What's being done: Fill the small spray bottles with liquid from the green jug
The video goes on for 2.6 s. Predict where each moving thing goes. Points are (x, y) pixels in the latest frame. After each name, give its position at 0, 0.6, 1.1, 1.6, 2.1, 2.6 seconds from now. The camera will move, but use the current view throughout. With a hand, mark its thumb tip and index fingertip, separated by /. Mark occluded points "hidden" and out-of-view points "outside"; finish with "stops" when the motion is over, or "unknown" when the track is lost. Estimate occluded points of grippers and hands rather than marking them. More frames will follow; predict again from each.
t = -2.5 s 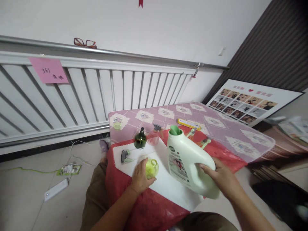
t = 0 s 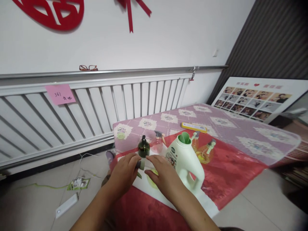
grey trigger spray head: (140, 166) (157, 147) (163, 149) (159, 164) (156, 170) (153, 170)
left hand: (134, 166)/(142, 159) (145, 153)/(139, 135) (155, 189)/(148, 168) (158, 185)/(153, 168) (155, 189)/(151, 169) (154, 188)/(151, 171)
right hand: (147, 170)/(145, 157) (160, 154)/(161, 151) (161, 156)/(163, 154) (157, 170)/(157, 169) (154, 175)/(154, 168) (153, 175)/(151, 171)

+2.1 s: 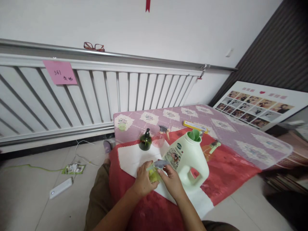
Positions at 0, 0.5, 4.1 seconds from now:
right hand: (158, 169)/(157, 162) (156, 169)/(154, 164) (161, 185)/(160, 167)

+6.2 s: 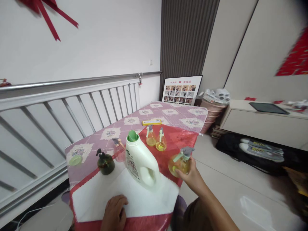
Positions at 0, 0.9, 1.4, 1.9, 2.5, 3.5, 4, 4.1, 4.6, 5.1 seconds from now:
round yellow spray bottle: (179, 166) (174, 150) stops
grey trigger spray head: (186, 153) (174, 141) (175, 139) stops
dark green round bottle: (106, 164) (106, 164) (106, 164) (106, 164) (106, 164) (106, 164) (106, 164) (106, 164) (106, 159) (111, 190)
black pump head: (100, 153) (100, 153) (100, 153) (100, 153) (100, 153) (100, 153) (100, 153) (100, 153) (99, 150) (102, 178)
right hand: (176, 168)/(183, 154) (171, 153)/(178, 141) unknown

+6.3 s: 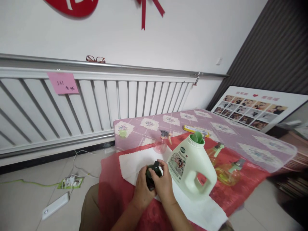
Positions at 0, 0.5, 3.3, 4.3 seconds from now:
black pump head: (156, 166) (158, 166) (129, 164) (129, 164)

